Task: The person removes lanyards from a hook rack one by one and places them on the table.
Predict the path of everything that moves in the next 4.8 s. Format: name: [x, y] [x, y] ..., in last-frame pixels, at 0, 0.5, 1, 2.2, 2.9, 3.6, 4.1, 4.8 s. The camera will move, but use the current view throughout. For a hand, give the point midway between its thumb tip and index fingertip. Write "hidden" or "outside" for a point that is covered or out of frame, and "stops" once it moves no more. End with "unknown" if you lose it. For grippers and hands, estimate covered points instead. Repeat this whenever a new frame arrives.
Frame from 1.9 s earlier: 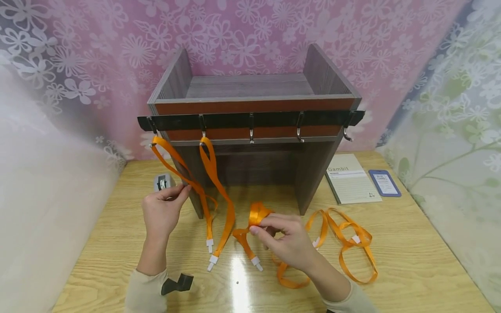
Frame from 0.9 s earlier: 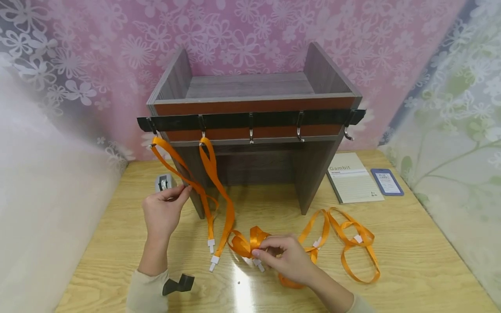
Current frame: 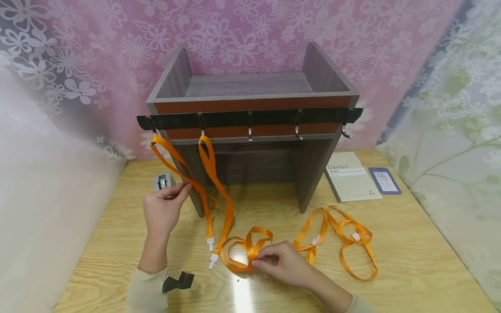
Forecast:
right hand: [259, 267] [259, 267] [258, 256] [280, 218] [296, 205] [316, 194] [324, 184] [321, 178]

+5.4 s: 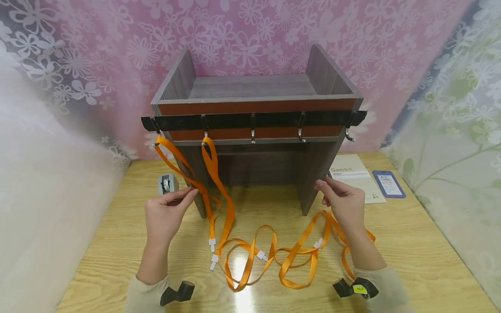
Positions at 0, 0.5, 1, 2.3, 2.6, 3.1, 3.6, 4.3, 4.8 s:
orange lanyard with white clip: [226, 196] [226, 196] [225, 194] [228, 201] [214, 201] [191, 192] [161, 218] [160, 227] [171, 235]
left hand: [201, 190] [214, 194] [226, 192] [222, 186] [215, 183] [190, 179] [154, 197] [153, 210] [160, 220]

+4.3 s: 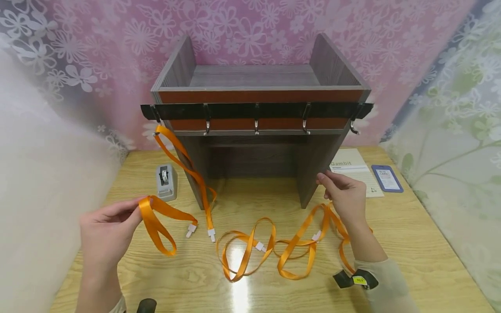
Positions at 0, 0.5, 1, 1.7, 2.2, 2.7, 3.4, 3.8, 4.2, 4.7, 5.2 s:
orange lanyard with white clip: [160, 219] [169, 226] [179, 238] [180, 251] [181, 258] [185, 259] [190, 261] [200, 257] stops
left hand: [152, 202] [159, 213] [165, 220] [173, 231] [175, 237] [176, 238] [175, 238] [175, 236] [176, 234] stops

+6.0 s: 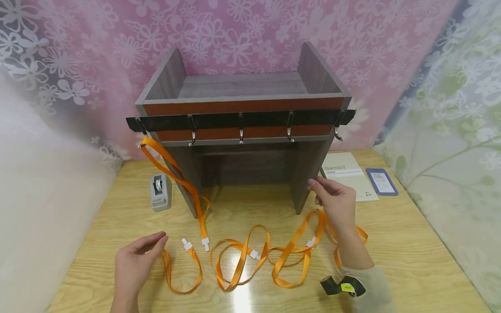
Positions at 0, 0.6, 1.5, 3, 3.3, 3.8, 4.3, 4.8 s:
orange lanyard with white clip: [184, 183] [184, 183] [184, 183] [184, 177] [183, 177] [181, 178] [163, 167] [137, 161]
left hand: [172, 235] [173, 220] [175, 184] [187, 170] [185, 171] [183, 173] [168, 166] [140, 164]

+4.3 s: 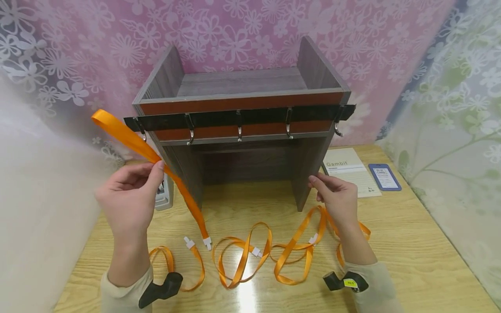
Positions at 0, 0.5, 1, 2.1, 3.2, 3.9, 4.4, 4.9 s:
orange lanyard with white clip: [163, 167] [136, 161] [88, 165] [43, 186] [86, 210] [116, 227] [129, 238] [133, 249]
left hand: [167, 166] [138, 164] [92, 166] [37, 180] [89, 209] [120, 225] [130, 233] [138, 244]

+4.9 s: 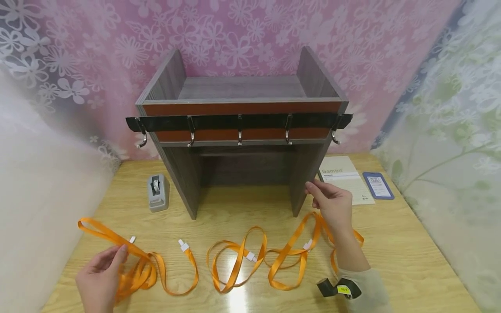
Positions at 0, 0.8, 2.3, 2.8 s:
orange lanyard with white clip: [128, 250] [129, 259] [138, 272] [138, 272]
left hand: [133, 244] [135, 256] [147, 230] [162, 206]

